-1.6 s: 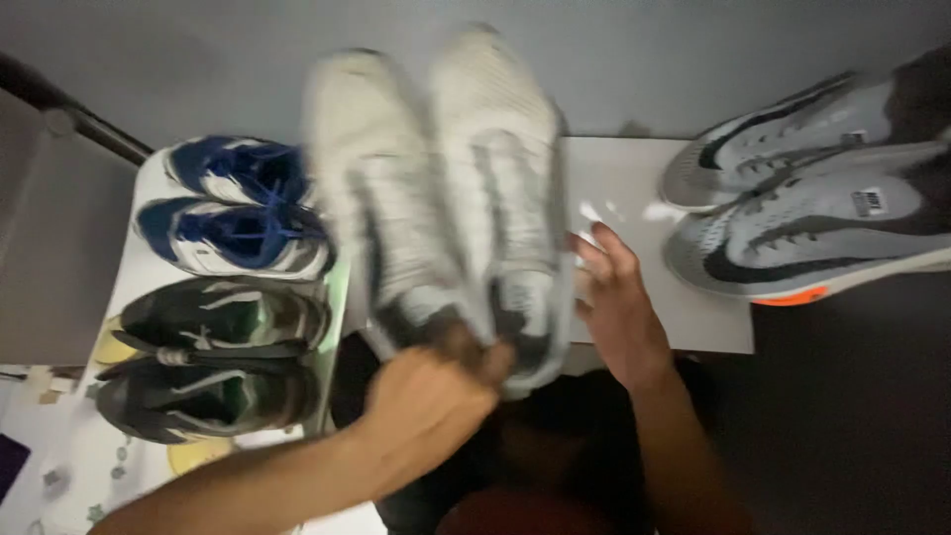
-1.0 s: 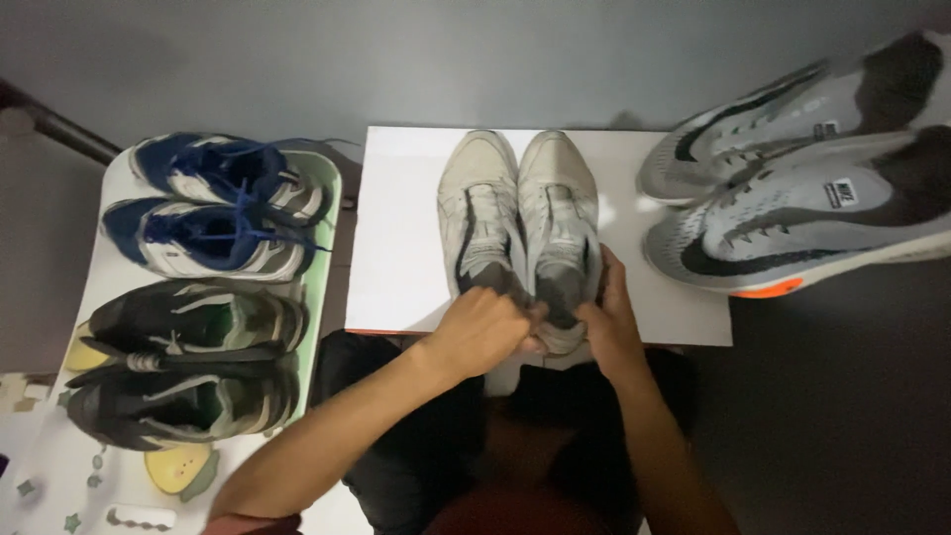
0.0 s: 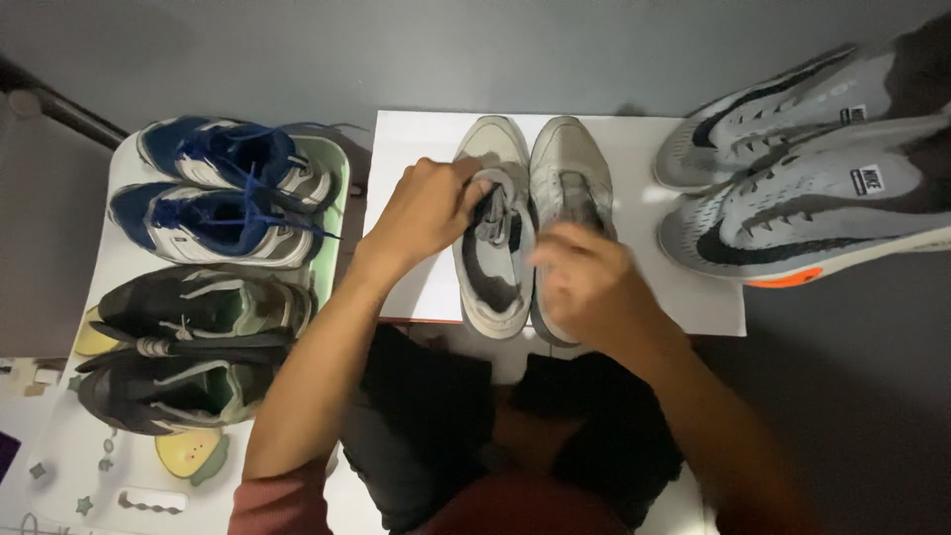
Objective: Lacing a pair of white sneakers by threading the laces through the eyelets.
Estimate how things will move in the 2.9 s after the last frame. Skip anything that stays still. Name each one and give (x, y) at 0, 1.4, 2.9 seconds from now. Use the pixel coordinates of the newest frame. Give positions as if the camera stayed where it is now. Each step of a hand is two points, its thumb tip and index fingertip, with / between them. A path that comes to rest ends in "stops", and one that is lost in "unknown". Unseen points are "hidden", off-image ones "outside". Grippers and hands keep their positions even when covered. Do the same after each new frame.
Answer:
gray shoelace: hidden (598, 261) (529, 74)
left hand: (482, 178)/(471, 197) (527, 274)/(517, 193) (323, 115)/(326, 108)
right hand: (549, 265)/(529, 273) (601, 273)/(596, 272) (744, 27)/(764, 16)

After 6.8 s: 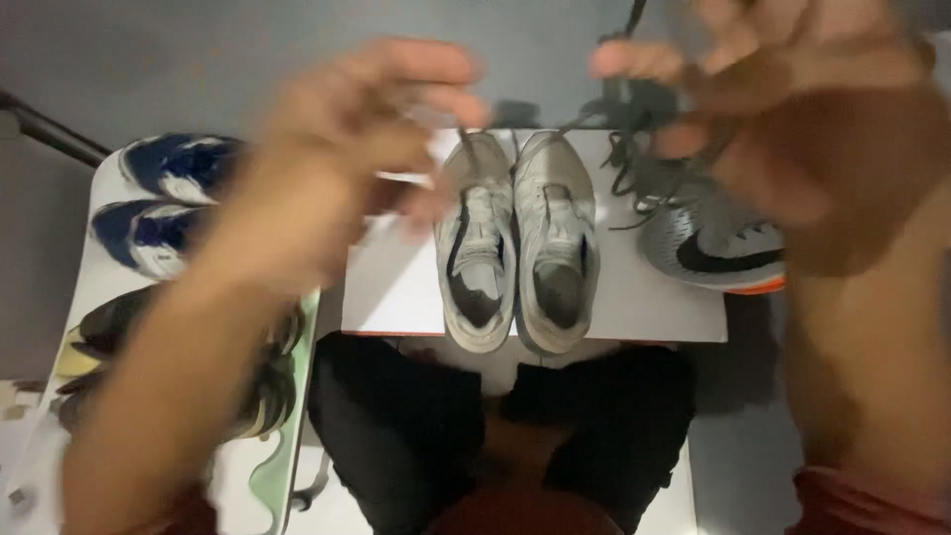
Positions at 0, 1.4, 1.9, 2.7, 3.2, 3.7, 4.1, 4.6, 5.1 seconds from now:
gray shoelace: (550, 126) (498, 74) (476, 144) (488, 125) (487, 132) (487, 135) stops
left hand: (381, 70)/(417, 49) (473, 109)/(471, 113) (471, 117)/(495, 124) (444, 145)/(461, 141) (460, 177)/(475, 177) (483, 195)/(492, 196) (488, 197)/(491, 195) (486, 198)/(491, 199) (482, 199)/(485, 200)
right hand: (714, 73)/(655, 64) (529, 33)/(507, 30) (468, 179)/(478, 136) (515, 170)/(518, 157) (503, 180)/(499, 178) (509, 191)/(523, 196) (513, 180)/(513, 185) (505, 182)/(497, 187) (475, 203)/(495, 196)

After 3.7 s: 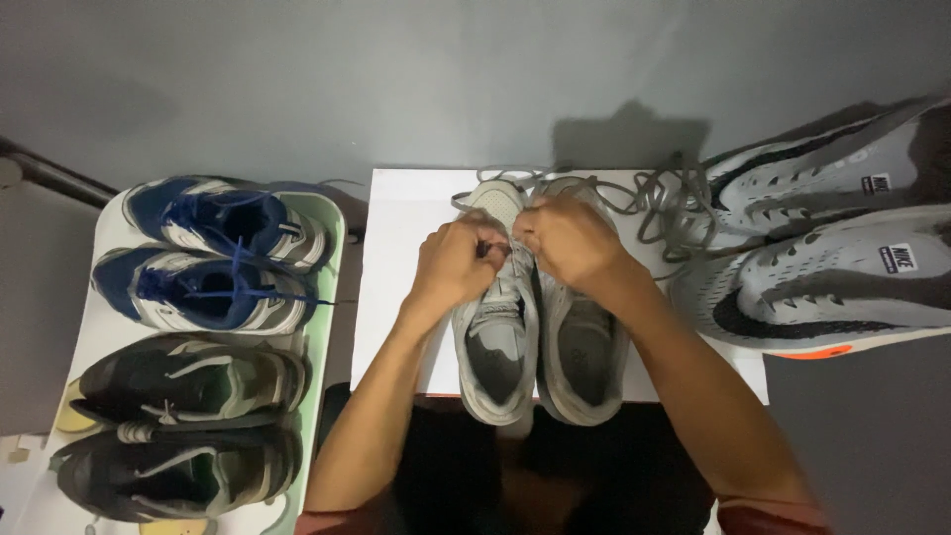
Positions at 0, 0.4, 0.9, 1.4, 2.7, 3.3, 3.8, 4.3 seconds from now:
gray shoelace: (505, 184) (506, 183) (505, 183) (506, 190) (459, 209) (446, 197) (449, 195) (459, 194)
left hand: (502, 250)/(510, 248) (506, 252)/(510, 248) (504, 252)/(509, 253) (500, 251)/(502, 251) (407, 218)/(391, 189) (443, 226)/(444, 202) (455, 237)/(460, 233) (464, 246)/(463, 250)
right hand: (528, 241)/(543, 247) (533, 230)/(532, 235) (524, 231)/(515, 235) (493, 259)/(513, 246) (452, 234)/(480, 265) (452, 251)/(453, 246) (470, 235)/(480, 240) (487, 258)/(485, 257)

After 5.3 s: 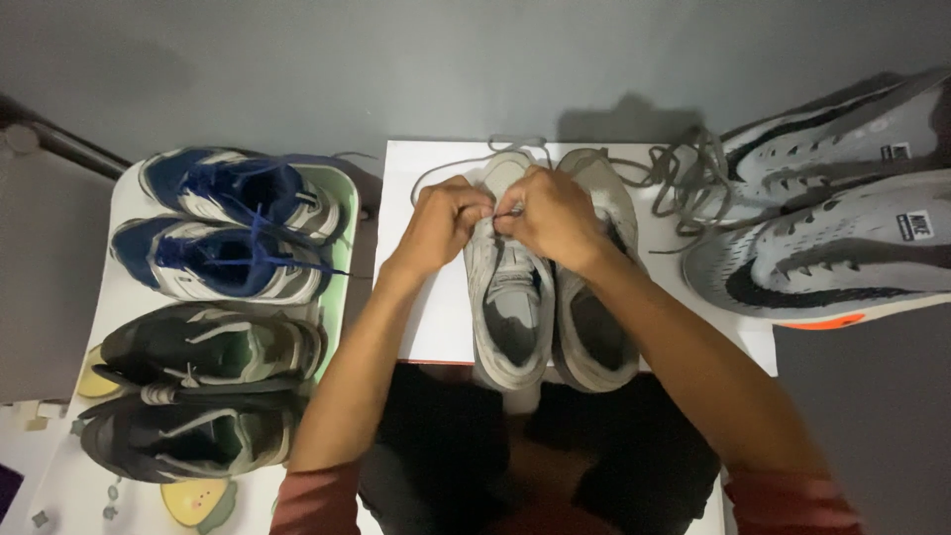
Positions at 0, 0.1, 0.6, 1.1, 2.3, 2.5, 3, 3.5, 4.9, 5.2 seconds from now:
gray shoelace: (477, 160) (478, 160) (478, 163) (485, 164) (493, 174) (507, 200) (534, 210) (517, 334) (523, 198) (520, 180)
left hand: (493, 207)/(498, 208) (493, 210)/(499, 212) (509, 252)/(493, 224) (484, 235)/(479, 225) (489, 244)/(489, 203) (494, 239)/(496, 204) (508, 236)/(500, 199) (517, 225)/(495, 198) (495, 145)/(486, 116) (499, 175)/(501, 132)
right hand: (500, 222)/(501, 218) (501, 221)/(502, 218) (512, 227)/(497, 221) (505, 228)/(507, 226) (519, 213)/(514, 228) (526, 213)/(526, 231) (490, 272)/(505, 301) outside (536, 156)/(541, 159) (532, 158)/(520, 159)

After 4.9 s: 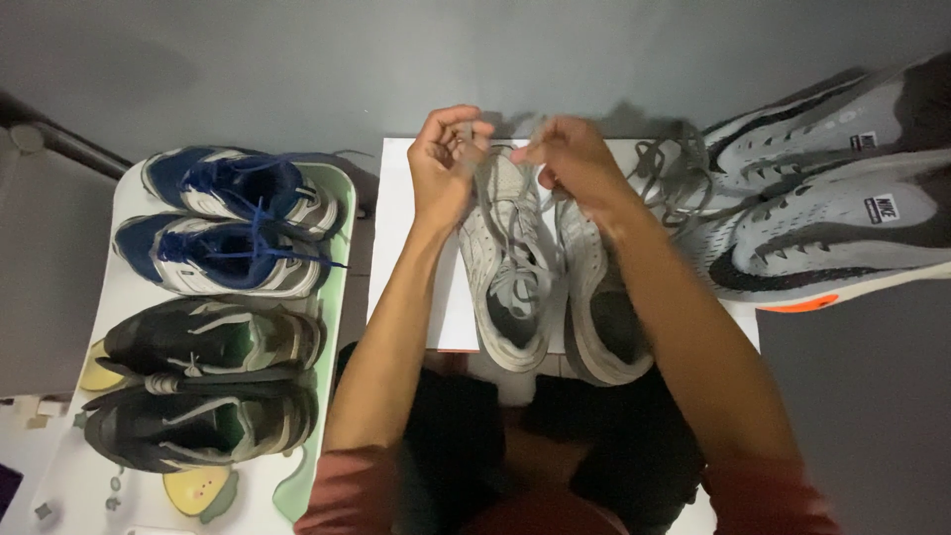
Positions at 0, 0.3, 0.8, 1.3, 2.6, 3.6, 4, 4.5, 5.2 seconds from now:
gray shoelace: (513, 186) (509, 167) (502, 216) (501, 211) (495, 212) (496, 212) (502, 275) (490, 234) (482, 258)
left hand: (486, 135)/(476, 108) (489, 163)/(490, 121) (492, 245)/(492, 247) (536, 378)/(535, 379) (500, 283)/(480, 223) (516, 263)/(480, 209) (519, 267)/(474, 209) (462, 247)/(464, 182) (488, 171)/(488, 181)
right hand: (524, 145)/(529, 148) (520, 146)/(509, 148) (530, 226)/(530, 241) (510, 271)/(524, 280) (510, 271)/(532, 278) (501, 260)/(510, 270) (506, 395)/(524, 402) (509, 291)/(514, 285) (498, 289)/(469, 277)

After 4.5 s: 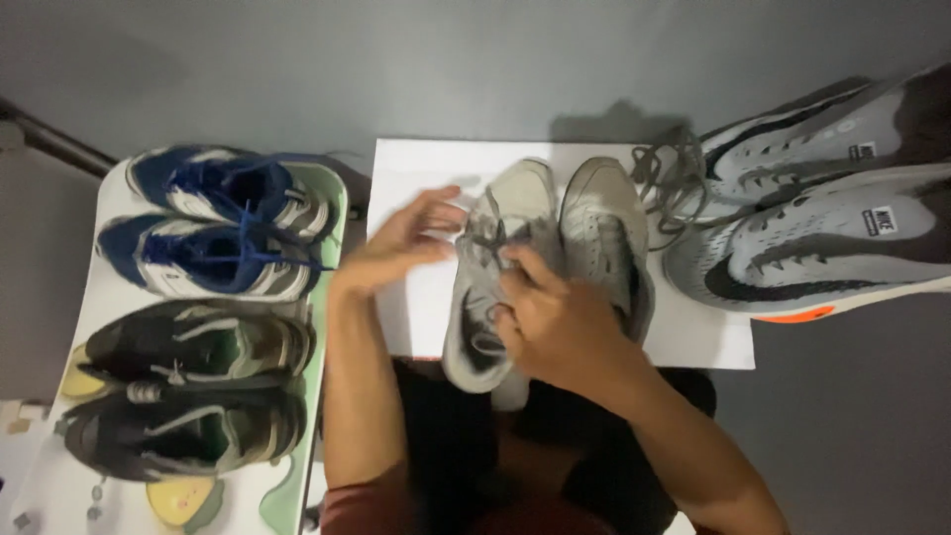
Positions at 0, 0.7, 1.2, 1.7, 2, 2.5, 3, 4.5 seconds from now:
gray shoelace: (484, 245) (476, 267) (482, 256) (483, 252) (484, 248) (499, 258) (499, 354) (499, 334)
left hand: (456, 257)/(459, 190) (483, 177)/(484, 187) (515, 161)/(521, 170) (488, 179)/(498, 157) (493, 174)/(491, 135) (487, 185)/(472, 132) (461, 173)/(486, 146) (490, 383)/(486, 391)
right hand: (503, 305)/(509, 297) (492, 301)/(462, 288) (499, 296)/(490, 284) (508, 327)/(497, 278) (475, 286)/(464, 294) (517, 327)/(520, 336) (498, 511)/(507, 505) (505, 347)/(513, 328)

